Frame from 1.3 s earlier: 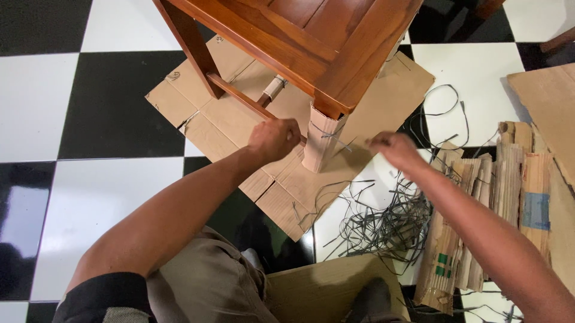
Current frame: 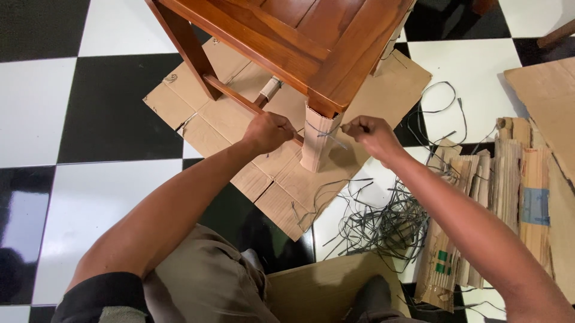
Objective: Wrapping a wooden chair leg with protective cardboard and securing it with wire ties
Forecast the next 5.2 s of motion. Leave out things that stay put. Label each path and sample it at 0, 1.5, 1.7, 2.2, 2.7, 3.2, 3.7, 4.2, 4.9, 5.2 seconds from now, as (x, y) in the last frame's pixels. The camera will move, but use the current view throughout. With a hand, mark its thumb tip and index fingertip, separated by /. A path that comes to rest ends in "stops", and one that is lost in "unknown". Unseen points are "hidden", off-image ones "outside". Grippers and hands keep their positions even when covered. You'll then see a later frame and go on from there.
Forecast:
thin grey-black plastic tie: (322, 137) (315, 167) (319, 163) (318, 161) (318, 160) (316, 159) (315, 156) (318, 152) stops
left hand: (294, 135)/(294, 135) (322, 165)/(321, 161) (321, 163)/(319, 158) (319, 166)/(315, 163) (323, 168)/(317, 167) (321, 169)/(317, 168) (313, 163)/(312, 155) (315, 156)/(312, 154) stops
right hand: (346, 129)/(347, 136) (318, 183)/(315, 180) (334, 158)/(332, 160) (312, 150)/(312, 155) (312, 149)/(310, 155) (315, 150)/(312, 157) (325, 157)/(319, 155) (328, 158)/(320, 155) (325, 156)/(324, 154) (327, 154)/(325, 149)

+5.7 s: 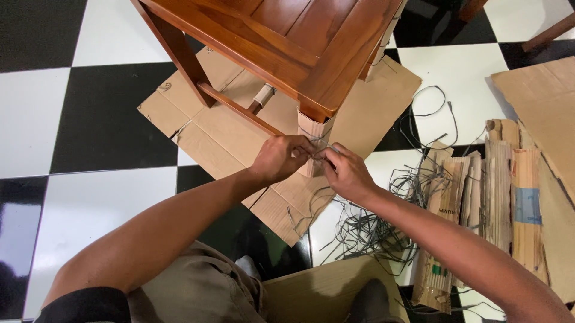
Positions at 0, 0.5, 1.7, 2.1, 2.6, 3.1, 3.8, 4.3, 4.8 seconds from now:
left hand: (308, 159)/(312, 154) (310, 164)/(310, 156) (299, 156)/(305, 158) (302, 163)/(309, 164) (300, 151)/(308, 151) (305, 168)/(310, 164) (313, 169)/(313, 166) (314, 174)/(315, 170) (304, 169)/(310, 167)
right hand: (323, 164)/(319, 160) (323, 164)/(321, 162) (332, 157)/(329, 152) (330, 168)/(326, 163) (340, 147)/(331, 148) (340, 164)/(335, 156) (312, 183)/(310, 183) (316, 163)/(319, 167) (321, 164)/(317, 160)

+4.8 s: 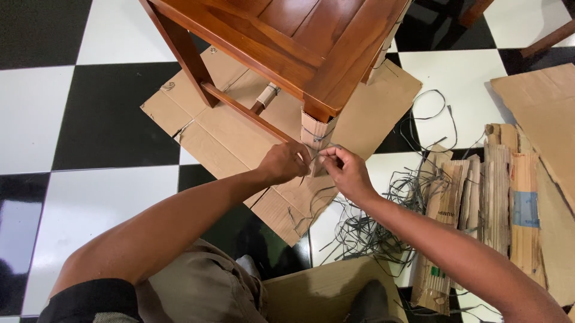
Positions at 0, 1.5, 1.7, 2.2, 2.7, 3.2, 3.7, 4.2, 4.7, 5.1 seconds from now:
left hand: (305, 168)/(312, 166) (313, 154)/(309, 155) (311, 155)/(306, 157) (310, 155)/(305, 156) (312, 155)/(308, 156) (308, 156)/(306, 155) (311, 158)/(310, 159) (311, 157)/(308, 159) (306, 151)/(304, 153) (304, 152)/(303, 153)
right hand: (322, 163)/(319, 159) (325, 161)/(323, 160) (324, 160)/(321, 159) (323, 159)/(322, 158) (322, 158)/(322, 158) (324, 163)/(320, 160) (322, 162)/(319, 160) (323, 162)/(320, 160) (335, 155)/(334, 154) (335, 156)/(338, 154)

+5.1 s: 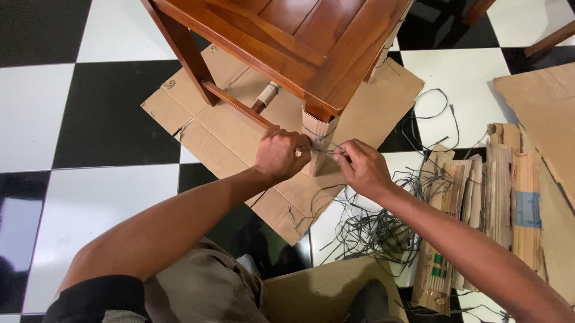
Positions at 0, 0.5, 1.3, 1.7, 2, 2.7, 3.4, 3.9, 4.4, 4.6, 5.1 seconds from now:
thin grey-black plastic tie: (312, 201) (312, 201) (312, 201) (312, 201) (312, 201) (320, 175) (320, 138) (318, 147) (317, 151) stops
left hand: (305, 151)/(303, 152) (308, 158)/(305, 158) (290, 191)/(293, 182) (291, 190)/(293, 181) (292, 190)/(293, 182) (292, 174)/(286, 167) (304, 127)/(311, 113) (293, 145)/(305, 128) (291, 155)/(296, 144) (289, 146)/(292, 146) (285, 144)/(284, 145)
right hand: (335, 156)/(339, 154) (333, 173)/(333, 171) (373, 186)/(371, 184) (356, 206)/(350, 200) (337, 198)/(332, 191) (347, 180)/(344, 176) (335, 132)/(329, 128) (334, 138)/(334, 141) (333, 142)/(333, 145) (331, 140)/(329, 146) (332, 147)/(331, 147)

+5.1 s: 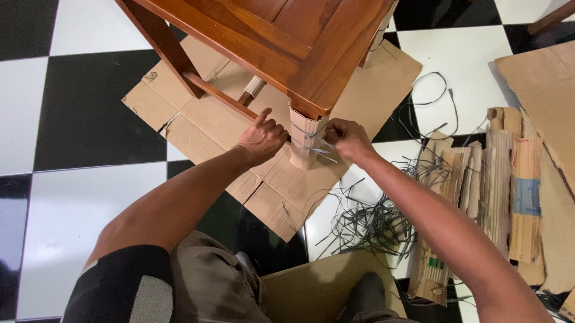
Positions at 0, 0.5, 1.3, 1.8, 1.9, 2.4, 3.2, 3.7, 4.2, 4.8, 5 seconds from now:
thin grey-black plastic tie: (307, 144) (310, 154) (313, 161) (315, 158) (314, 158) (310, 163) (315, 161) (311, 161) (309, 157) stops
left hand: (279, 134)/(278, 135) (289, 157)/(289, 156) (297, 171)/(302, 171) (308, 160)/(310, 160) (306, 159)/(309, 159) (304, 161)/(307, 161) (311, 168)/(314, 165) (312, 170)/(313, 167) (303, 168)/(306, 164) (303, 155)/(306, 151) (301, 158)/(306, 152)
right hand: (327, 136)/(326, 136) (335, 154)/(332, 152) (326, 161)/(323, 159) (328, 163)/(322, 158) (327, 164)/(322, 160) (315, 172)/(313, 172) (322, 164)/(320, 162) (311, 158)/(310, 158) (314, 157)/(308, 154) (313, 157)/(313, 157) (314, 158)/(314, 156)

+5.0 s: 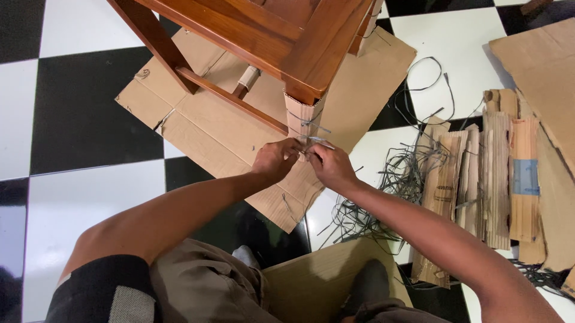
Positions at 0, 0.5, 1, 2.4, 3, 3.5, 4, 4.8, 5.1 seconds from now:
left hand: (296, 157)/(301, 151) (300, 157)/(306, 150) (296, 156)/(304, 147) (290, 142)/(293, 144) (295, 160)/(297, 159) (309, 161)/(308, 162) (304, 167)/(309, 162) (300, 165)/(305, 160) (298, 162)/(303, 158)
right hand: (309, 157)/(309, 155) (314, 154)/(311, 151) (312, 157)/(309, 155) (328, 144)/(324, 141) (324, 161)/(325, 160) (304, 173)/(303, 176) (307, 155)/(309, 160) (311, 155)/(305, 153) (310, 153)/(309, 151)

